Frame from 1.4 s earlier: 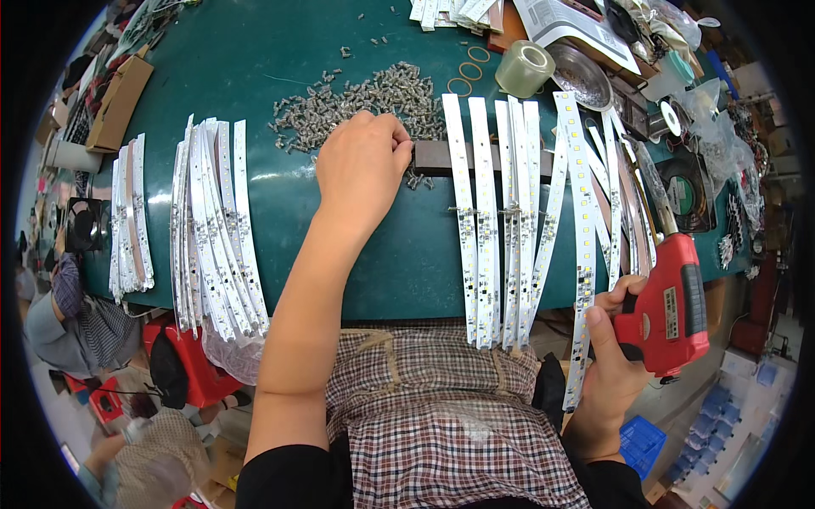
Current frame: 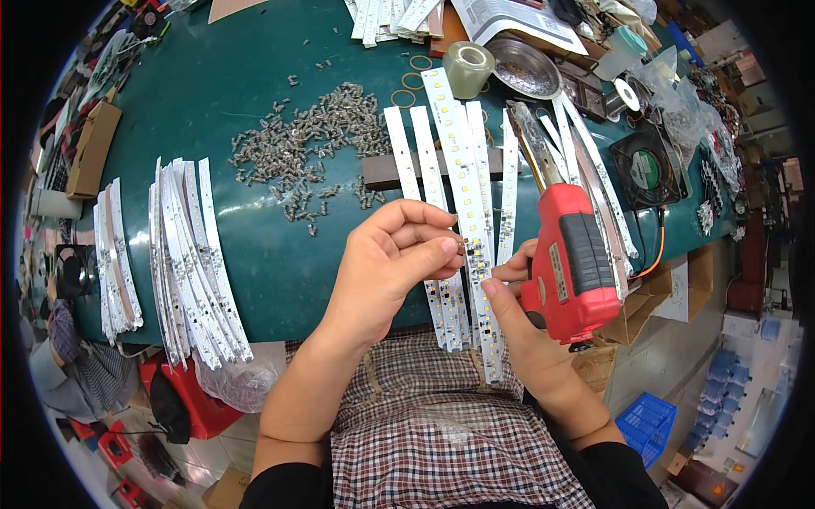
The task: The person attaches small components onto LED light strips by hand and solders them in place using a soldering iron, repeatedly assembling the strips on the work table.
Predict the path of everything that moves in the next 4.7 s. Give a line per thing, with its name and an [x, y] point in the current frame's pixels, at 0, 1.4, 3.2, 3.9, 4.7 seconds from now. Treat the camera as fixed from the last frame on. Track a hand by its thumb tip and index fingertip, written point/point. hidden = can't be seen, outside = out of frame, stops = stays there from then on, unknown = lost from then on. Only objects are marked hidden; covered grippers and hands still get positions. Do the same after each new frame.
red soldering gun: [569, 252] [589, 298] [532, 318] [591, 196] [614, 203]
white LED strip: [471, 223] [396, 228] [397, 228] [395, 228] [418, 227]
bunch of white LED strips: [474, 191] [474, 191] [474, 191] [474, 191] [469, 218]
left hand: [448, 239]/[446, 218] [382, 224]/[378, 216] [377, 227]/[382, 211] [397, 249]/[388, 206] [432, 249]/[395, 219]
right hand: [487, 290]/[519, 251] [519, 326]/[530, 291] [485, 353]/[489, 336] [583, 232]/[609, 206] [595, 238]/[621, 211]

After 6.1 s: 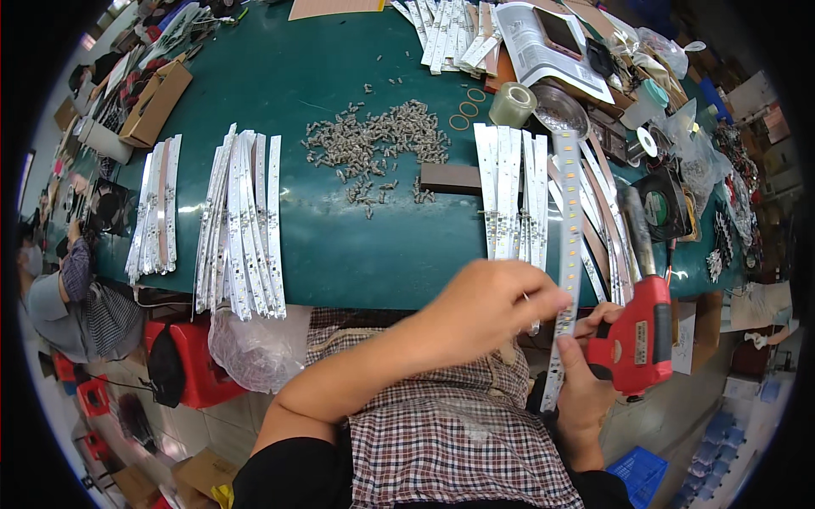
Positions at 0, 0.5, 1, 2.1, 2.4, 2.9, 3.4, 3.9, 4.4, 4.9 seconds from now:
red soldering gun: [642, 324] [649, 318] [651, 297] [596, 278] [595, 277] [582, 303] [617, 294] [588, 325] [554, 321] [551, 322]
white LED strip: [570, 265] [587, 268] [588, 253] [518, 239] [516, 240] [512, 246] [478, 231] [469, 223] stops
left hand: [558, 303]/[550, 301] [390, 168]/[392, 159] [410, 165]/[400, 160] [504, 248]/[508, 251] [505, 250]/[509, 253] [506, 249]/[501, 253] [473, 221]/[470, 226] [452, 219]/[452, 208] [452, 223]/[460, 211] [452, 224]/[461, 210]
right hand: [554, 343]/[598, 309] [575, 331]/[615, 309] [578, 312]/[616, 287] [517, 307]/[550, 274] [515, 310]/[548, 277] [514, 314]/[544, 290] [540, 302]/[566, 283] [534, 351]/[542, 335] [510, 346]/[517, 333] [509, 347]/[515, 329]

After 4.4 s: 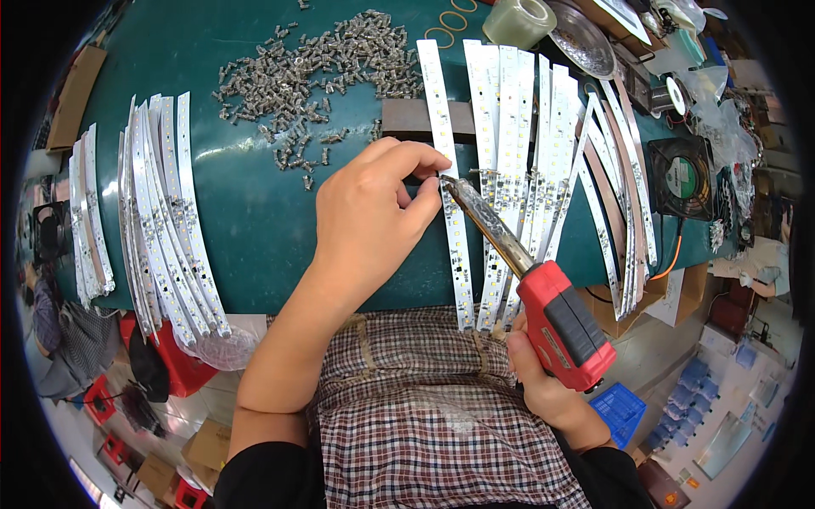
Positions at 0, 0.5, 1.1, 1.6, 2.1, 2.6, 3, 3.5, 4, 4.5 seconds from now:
red soldering gun: [556, 314] [552, 315] [563, 319] [649, 324] [633, 187] [582, 149] [646, 192] [649, 175] [742, 296] [741, 379]
white LED strip: [450, 182] [450, 181] [449, 185] [454, 183] [458, 182] [462, 169] stops
white LED strip: hidden hidden hidden hidden hidden hidden hidden hidden [716, 228] [734, 334]
bunch of white LED strips: [520, 182] [520, 182] [520, 182] [520, 182] [520, 182] [516, 181] [513, 171] [508, 169] [523, 180] [523, 180]
left hand: [425, 184]/[437, 166] [426, 186]/[438, 165] [427, 187]/[439, 166] [428, 185]/[438, 164] [450, 201]/[451, 168] [522, 254]/[530, 240] [537, 275]/[561, 257] [548, 278]/[568, 250] [314, 7]/outside [347, 8]/[344, 6]
right hand: [502, 341]/[510, 326] [500, 342]/[508, 319] [506, 347]/[516, 331] [596, 325]/[593, 324] [615, 209]/[646, 197] [569, 193]/[604, 167] [608, 220]/[661, 200] [637, 209]/[664, 197] [712, 262]/[736, 275] [717, 353]/[740, 345]

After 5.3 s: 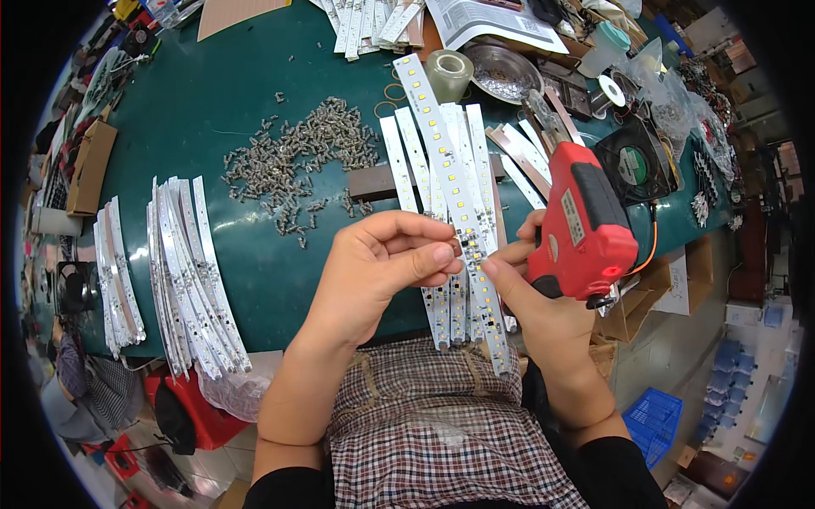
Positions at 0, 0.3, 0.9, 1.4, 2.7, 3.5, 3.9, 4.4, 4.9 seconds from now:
red soldering gun: [582, 214] [573, 222] [571, 227] [567, 252] [513, 313] [598, 295] [604, 203] [574, 196] [704, 254]
white LED strip: [458, 210] [453, 215] [454, 222] [453, 228] [388, 234] [394, 233] stops
left hand: [444, 245]/[443, 229] [444, 256]/[441, 237] [441, 251]/[430, 223] [445, 255]/[432, 225] [373, 237]/[376, 221] [378, 235]/[383, 219] [392, 251]/[390, 219] [308, 133]/[301, 133] [296, 59]/[288, 59]
right hand: [487, 266]/[513, 229] [485, 276]/[510, 235] [482, 278]/[506, 241] [476, 286]/[509, 241] [472, 352]/[476, 333] [529, 321]/[535, 308] [592, 235]/[612, 209] [574, 230]/[592, 204] [646, 253]/[676, 235]

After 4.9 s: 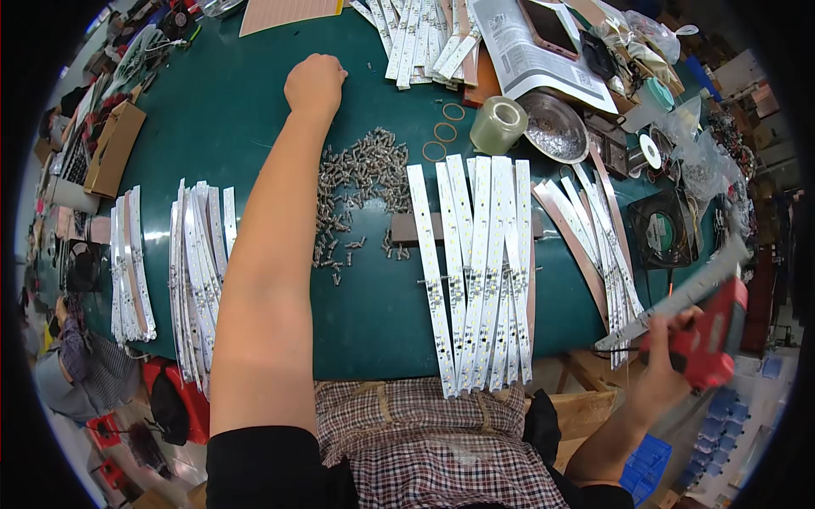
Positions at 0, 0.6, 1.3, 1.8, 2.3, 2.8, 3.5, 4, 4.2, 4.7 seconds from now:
red soldering gun: [711, 328] [665, 270] [601, 273] [595, 281] [592, 281] [584, 283] [606, 307] [553, 376] [530, 373] [521, 366]
white LED strip: [681, 299] [571, 277] [500, 292] [491, 293] [486, 291] [486, 301] [411, 281] stops
left hand: [342, 73]/[334, 71] [472, 170]/[471, 165] [475, 313]/[472, 294] [471, 322]/[468, 303] [471, 325]/[468, 306] [467, 327]/[469, 308] [402, 283]/[400, 273] [399, 281]/[401, 261] stops
right hand: [659, 322]/[688, 307] [572, 308]/[617, 265] [514, 313]/[550, 276] [510, 320]/[543, 283] [506, 321]/[538, 285] [499, 319]/[531, 285] [519, 337]/[549, 303] [497, 403]/[502, 386] [484, 402]/[490, 386] [476, 396]/[481, 383]

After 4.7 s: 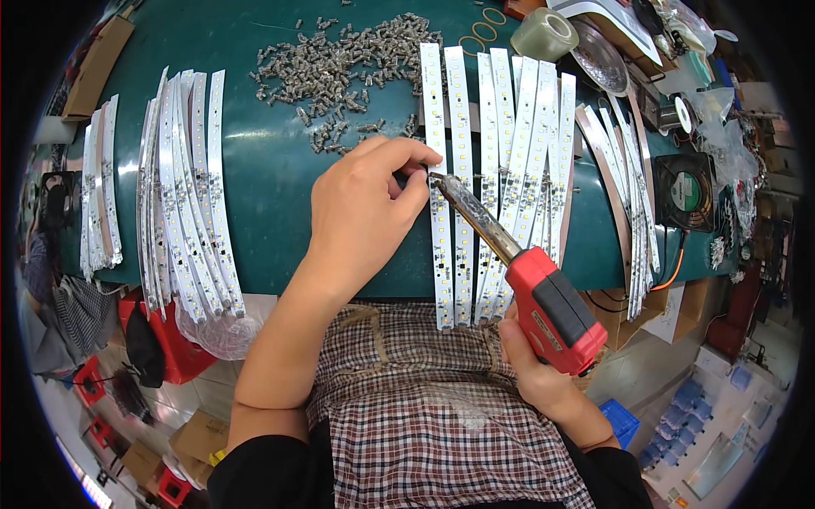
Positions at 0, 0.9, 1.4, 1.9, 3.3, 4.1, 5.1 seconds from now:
red soldering gun: [548, 302] [552, 299] [556, 300] [549, 298] [672, 199] [739, 374] [637, 244]
white LED strip: [438, 185] [434, 184] [432, 186] [431, 184] [461, 188] [474, 173] [474, 173]
white LED strip: hidden hidden hidden hidden hidden [746, 295] [508, 166]
left hand: [415, 176]/[427, 159] [417, 178]/[429, 161] [416, 177]/[428, 160] [416, 178]/[429, 162] [445, 212]/[448, 161] [369, 83]/[358, 86] [473, 184]/[476, 178]
right hand: [494, 332]/[501, 317] [501, 324]/[506, 312] [500, 329]/[503, 321] [500, 324]/[507, 304] [667, 232]/[685, 214] [708, 347]/[734, 340] [537, 270]/[576, 240]

